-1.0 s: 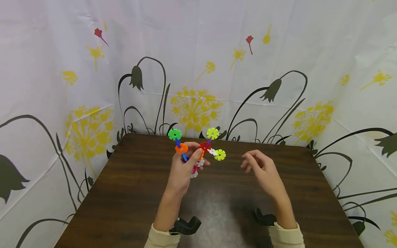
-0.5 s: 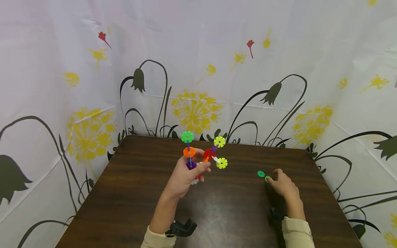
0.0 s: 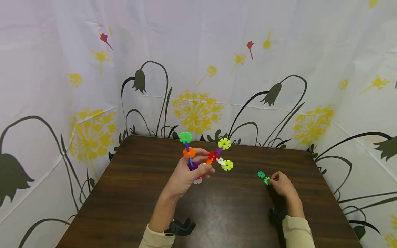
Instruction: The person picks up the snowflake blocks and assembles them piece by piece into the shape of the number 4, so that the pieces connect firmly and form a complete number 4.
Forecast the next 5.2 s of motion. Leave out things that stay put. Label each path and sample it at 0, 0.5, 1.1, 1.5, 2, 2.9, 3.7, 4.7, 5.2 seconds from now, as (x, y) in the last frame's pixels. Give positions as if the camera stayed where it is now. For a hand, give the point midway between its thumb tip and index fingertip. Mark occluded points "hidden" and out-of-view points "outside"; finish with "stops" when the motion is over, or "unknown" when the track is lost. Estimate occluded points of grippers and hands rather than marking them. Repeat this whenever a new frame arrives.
multicolored snowflake block assembly: (205, 161) (208, 163) (210, 167) (212, 171) (209, 170) (201, 162) (209, 160) (217, 164) (216, 164)
light green snowflake block: (267, 180) (244, 157) (217, 153) (216, 161) (214, 159) (205, 154) (216, 156) (224, 162) (223, 160)
dark green snowflake block: (261, 175) (261, 175) (261, 175) (261, 175) (261, 175) (261, 175) (252, 158) (225, 154) (223, 153)
left hand: (202, 159) (205, 164) (208, 163) (208, 167) (205, 165) (195, 160) (204, 159) (211, 166) (210, 164)
right hand: (261, 178) (238, 154) (212, 149) (208, 155) (208, 162) (254, 169) (247, 156) (221, 152) (217, 151)

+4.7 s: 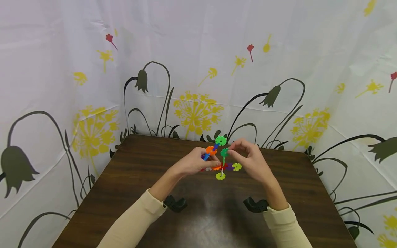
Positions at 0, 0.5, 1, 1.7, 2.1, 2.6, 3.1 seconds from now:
left hand: (210, 164) (210, 163) (212, 160) (206, 154) (207, 158) (210, 161) unknown
right hand: (221, 151) (217, 150) (216, 151) (216, 153) (216, 152) (229, 164) unknown

